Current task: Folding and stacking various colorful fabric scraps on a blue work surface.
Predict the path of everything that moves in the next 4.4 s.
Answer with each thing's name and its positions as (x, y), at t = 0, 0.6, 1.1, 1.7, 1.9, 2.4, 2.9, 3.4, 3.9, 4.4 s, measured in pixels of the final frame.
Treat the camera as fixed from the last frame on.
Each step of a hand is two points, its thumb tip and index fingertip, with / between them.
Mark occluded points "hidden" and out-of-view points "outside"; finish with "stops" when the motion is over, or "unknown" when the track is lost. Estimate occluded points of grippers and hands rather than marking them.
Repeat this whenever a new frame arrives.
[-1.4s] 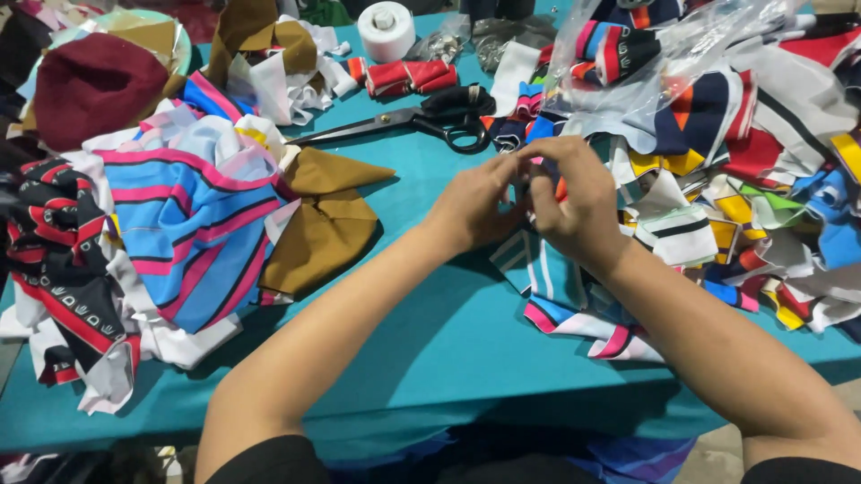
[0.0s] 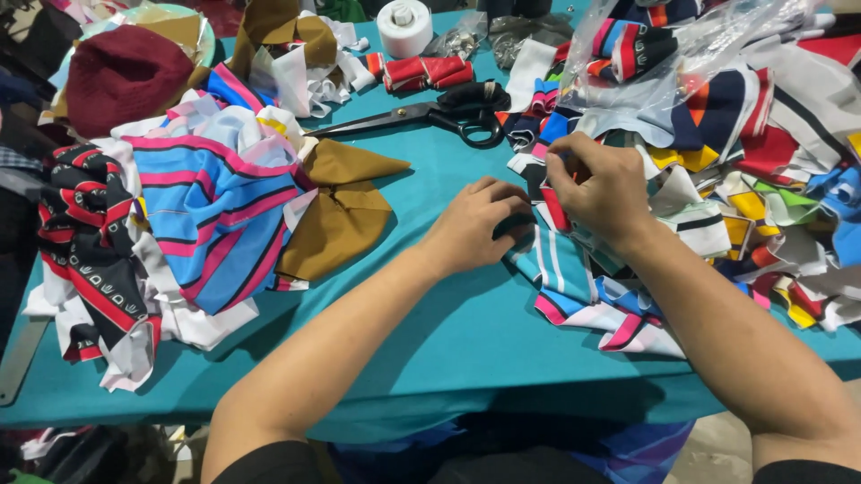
blue fabric scrap with pink and black stripes: (543, 97) (543, 97) (543, 97) (543, 97) hidden hidden hidden hidden (536, 106) (509, 125)
left hand: (523, 229)/(526, 212) (509, 232)/(529, 204) (524, 226)/(531, 203) (539, 122)/(542, 99) (557, 113)/(561, 98) (547, 114)/(560, 80) (550, 115)/(554, 106) (550, 111)/(553, 103) (545, 98)/(549, 93) (506, 167)/(513, 162)
right hand: (548, 157)/(548, 155) (540, 149)/(538, 152) (568, 135)/(560, 142) (571, 140)/(561, 140) (569, 141)/(561, 140) (562, 146)/(555, 143) (553, 146)/(544, 147) (549, 151)/(543, 148) (542, 156)/(536, 151) (533, 163)/(534, 139)

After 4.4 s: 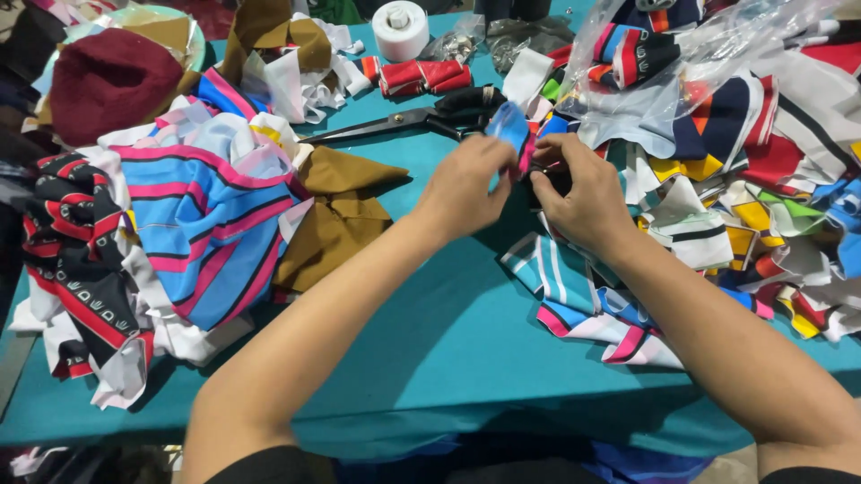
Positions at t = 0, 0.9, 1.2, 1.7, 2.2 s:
blue fabric scrap with pink and black stripes: (511, 136) (488, 234) (491, 225) (499, 224) (466, 228)
left hand: (507, 175)/(514, 170) (482, 223)/(483, 214) (484, 234)/(479, 231) (495, 252)/(489, 199) (472, 196)/(484, 179)
right hand: (535, 171)/(536, 148) (509, 212)/(495, 203) (528, 196)/(510, 187) (548, 184)/(530, 161) (489, 226)/(498, 227)

